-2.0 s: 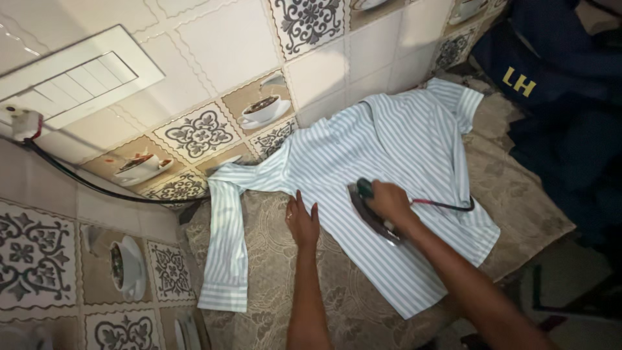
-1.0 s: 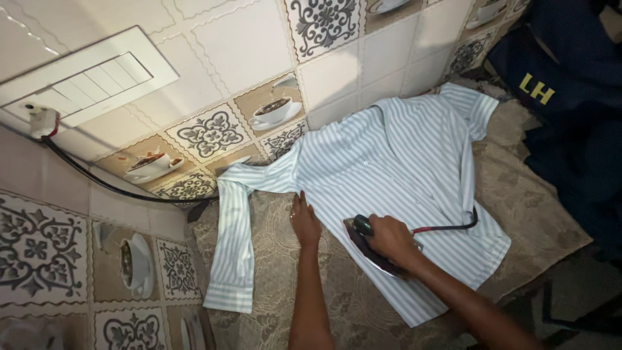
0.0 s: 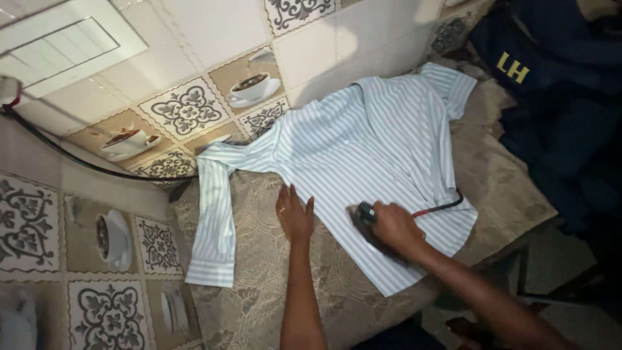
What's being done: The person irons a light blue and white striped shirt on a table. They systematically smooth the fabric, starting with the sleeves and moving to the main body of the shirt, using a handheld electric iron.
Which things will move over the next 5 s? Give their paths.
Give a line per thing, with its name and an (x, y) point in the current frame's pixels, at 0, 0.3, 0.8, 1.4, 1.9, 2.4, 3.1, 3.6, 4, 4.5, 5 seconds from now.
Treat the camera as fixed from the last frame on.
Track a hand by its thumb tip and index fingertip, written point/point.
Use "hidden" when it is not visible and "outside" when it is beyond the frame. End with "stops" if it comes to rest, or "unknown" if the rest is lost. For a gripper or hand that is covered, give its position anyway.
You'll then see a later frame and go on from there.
electric iron with dark green handle: (379, 231) (411, 225) (420, 249) (368, 237) (424, 256) (367, 245) (324, 204) (339, 206) (351, 181) (395, 210) (444, 216)
left hand: (313, 197)/(290, 185) (313, 197)/(292, 186) (314, 198)/(291, 186) (299, 199)/(292, 187) (298, 199)/(291, 188) (290, 200)/(285, 187) (287, 199)/(281, 188) (301, 201)/(288, 187) (308, 200)/(290, 187) (312, 204)/(292, 187) (393, 296)/(405, 272)
right hand: (377, 220)/(379, 215) (408, 214)/(416, 206) (424, 253)/(413, 237) (368, 235)/(358, 226) (444, 264)/(432, 253) (367, 236)/(368, 228) (317, 194)/(320, 186) (333, 192)/(335, 187) (351, 159)/(355, 159) (394, 194)/(399, 193) (447, 204)/(449, 191)

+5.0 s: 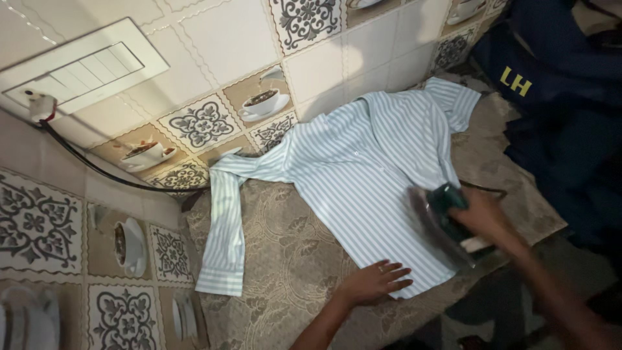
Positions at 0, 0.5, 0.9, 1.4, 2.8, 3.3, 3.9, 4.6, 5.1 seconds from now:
light blue and white striped shirt: (375, 170) (405, 191) (399, 186) (392, 187) (385, 183) (384, 179) (383, 176) (382, 182) (381, 184)
electric iron with dark green handle: (449, 224) (493, 176) (433, 241) (403, 244) (385, 223) (374, 211) (353, 201) (352, 209) (343, 213)
left hand: (400, 304)/(412, 281) outside/(530, 341) (287, 229)/(271, 216) (242, 233)/(241, 236) (313, 159)/(306, 140) (293, 151)/(290, 146) (279, 162)/(271, 160) (278, 177)/(278, 179) (280, 210)/(273, 213)
right hand: (451, 212)/(453, 200) (507, 165)/(512, 150) (428, 229)/(431, 215) (399, 235)/(404, 227) (382, 215)/(386, 205) (370, 203)/(374, 195) (348, 195)/(351, 187) (350, 195)/(353, 193) (337, 207)/(336, 198)

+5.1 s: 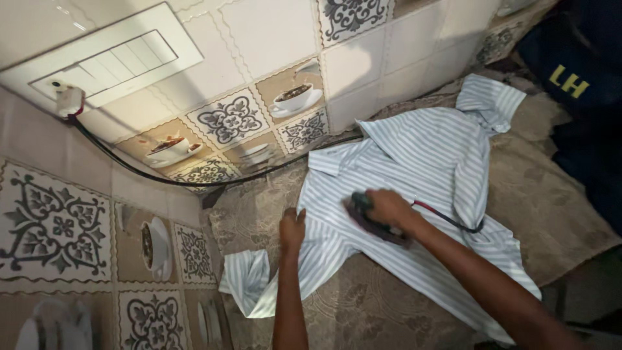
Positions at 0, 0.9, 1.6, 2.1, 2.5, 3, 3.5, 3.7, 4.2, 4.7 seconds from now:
light blue and white striped shirt: (416, 189) (413, 194) (418, 190) (415, 195) (420, 213) (431, 206) (422, 202) (427, 199) (425, 195) (423, 195)
electric iron with dark green handle: (376, 219) (384, 252) (407, 224) (472, 218) (471, 213) (410, 250) (403, 245) (404, 229) (388, 213) (387, 217)
left hand: (306, 210)/(298, 212) (288, 226)/(279, 225) (327, 262)/(331, 252) (444, 306)/(462, 286) (495, 332)/(510, 314) (326, 218)/(320, 222) (322, 175)/(319, 167) (327, 178)/(338, 171) (341, 183)/(334, 174) (348, 176)/(341, 172)
right hand: (370, 212)/(369, 201) (378, 245)/(377, 234) (404, 210)/(408, 203) (470, 203)/(475, 192) (469, 199)/(473, 190) (407, 234)/(407, 227) (403, 243)/(394, 230) (400, 219)/(401, 211) (383, 200)/(386, 195) (382, 205)/(385, 198)

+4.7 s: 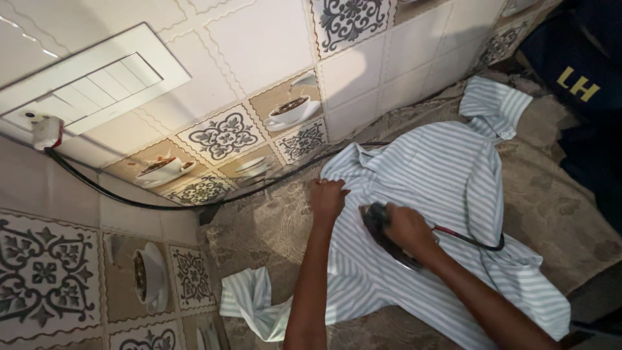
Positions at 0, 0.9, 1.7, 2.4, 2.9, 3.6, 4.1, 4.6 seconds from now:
electric iron with dark green handle: (392, 234) (383, 233) (367, 229) (358, 224) (394, 265) (367, 251) (366, 227) (408, 245)
left hand: (349, 190)/(342, 186) (327, 210)/(313, 207) (327, 231)/(314, 225) (320, 250)/(314, 257) (315, 276)/(311, 273) (318, 259)/(313, 269) stops
right hand: (387, 221)/(389, 214) (379, 218)/(382, 213) (361, 217)/(363, 209) (352, 214)/(353, 209) (387, 260)/(383, 247) (362, 242)/(359, 235) (360, 213)/(361, 208) (404, 225)/(408, 223)

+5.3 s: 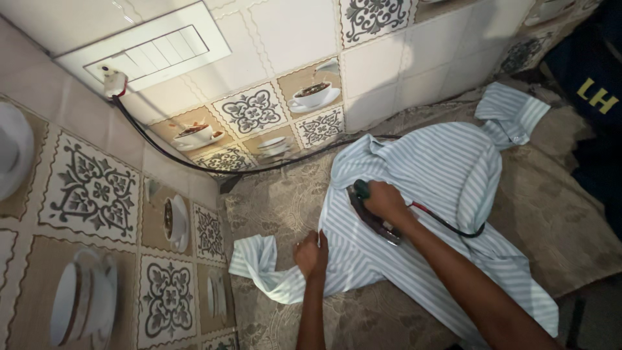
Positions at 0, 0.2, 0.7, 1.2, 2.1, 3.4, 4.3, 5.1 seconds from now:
light blue and white striped shirt: (428, 202) (427, 202) (423, 205) (463, 186) (453, 174) (454, 175) (457, 177) (458, 182)
electric iron with dark green handle: (374, 211) (369, 224) (443, 266) (599, 269) (500, 211) (466, 234) (448, 245) (433, 276)
left hand: (321, 232)/(317, 240) (321, 231)/(316, 239) (354, 177)/(348, 174) (435, 94)/(407, 93) (362, 234)/(351, 214) (402, 178)/(385, 162) (311, 251)/(300, 240) (359, 201)/(347, 192)
right hand: (368, 197)/(371, 194) (361, 213)/(363, 208) (445, 252)/(444, 239) (621, 255)/outside (510, 197)/(516, 184) (466, 221)/(475, 205) (446, 232)/(455, 224) (438, 281)/(429, 263)

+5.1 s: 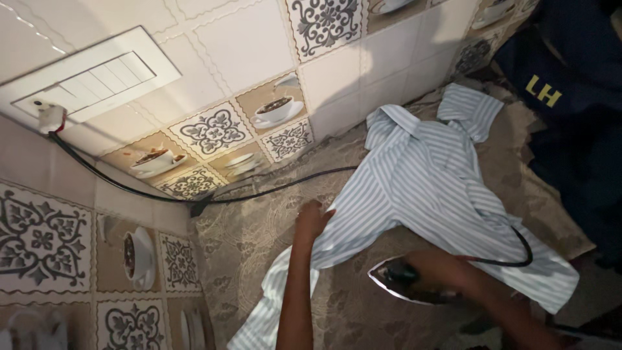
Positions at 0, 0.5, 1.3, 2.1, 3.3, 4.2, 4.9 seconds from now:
light blue and white striped shirt: (426, 185) (430, 169) (436, 171) (427, 170) stops
electric iron with dark green handle: (413, 280) (424, 279) (424, 279) (416, 277) (366, 195) (382, 194) (414, 261)
left hand: (334, 213)/(321, 205) (318, 257)/(307, 235) (243, 309)/(236, 309) (232, 303)/(218, 303) (300, 228)/(295, 228) (298, 229)/(294, 228) (346, 202)/(345, 194)
right hand: (418, 286)/(408, 268) (395, 127)/(398, 132) (411, 139)/(413, 137) (427, 285)/(422, 260) (361, 180)/(374, 178) (381, 182)/(391, 176) (413, 257)/(435, 227)

